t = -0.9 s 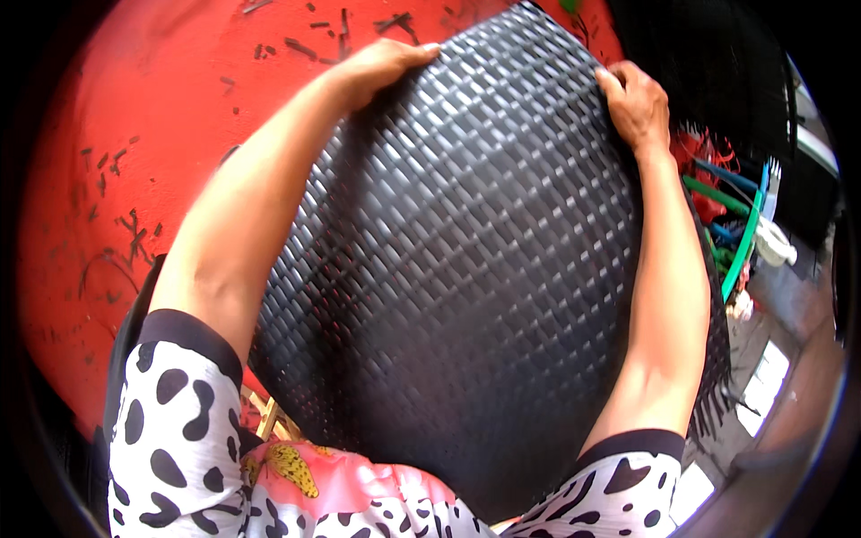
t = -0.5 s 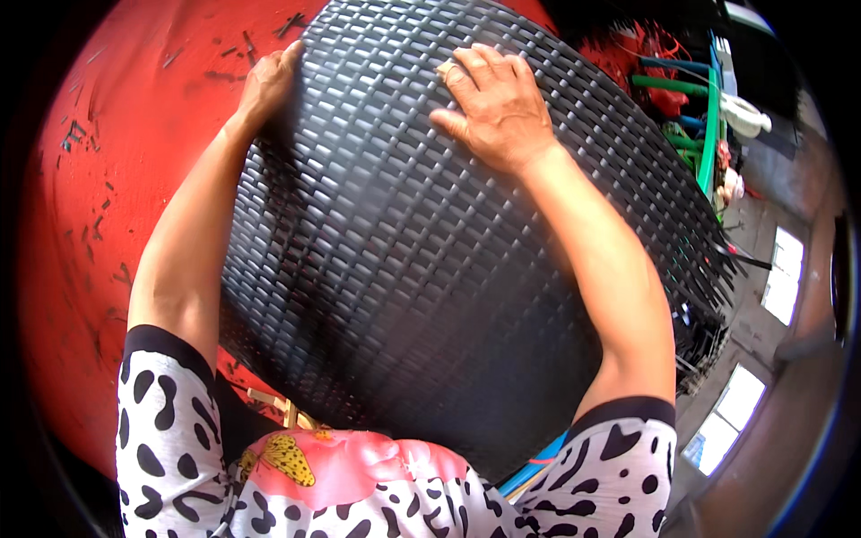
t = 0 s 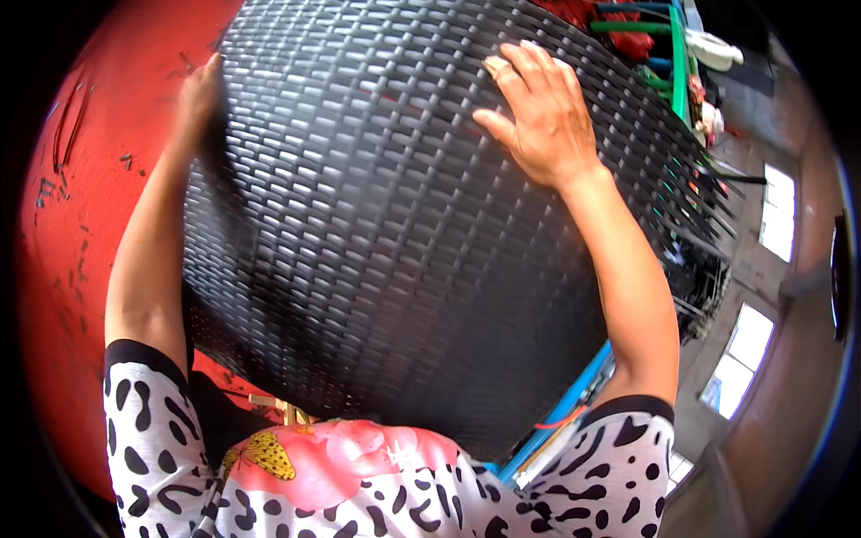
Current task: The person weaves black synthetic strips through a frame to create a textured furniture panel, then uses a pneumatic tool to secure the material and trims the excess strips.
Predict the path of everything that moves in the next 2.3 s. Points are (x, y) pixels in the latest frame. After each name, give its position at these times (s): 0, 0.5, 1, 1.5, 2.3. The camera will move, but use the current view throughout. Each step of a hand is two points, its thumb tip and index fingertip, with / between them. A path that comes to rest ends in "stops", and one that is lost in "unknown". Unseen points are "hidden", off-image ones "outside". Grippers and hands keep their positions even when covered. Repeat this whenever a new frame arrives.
black woven rattan panel: (410, 215) (487, 227) (456, 247) (493, 295) (448, 281)
left hand: (208, 60)/(213, 71) (229, 72)/(213, 73) (285, 133)/(230, 114) (283, 144)/(250, 110) (453, 210)/(473, 159)
right hand: (477, 110)/(492, 59) (685, 193)/(707, 177) (711, 308)/(696, 287) (687, 275)/(676, 284) (676, 283)/(669, 279)

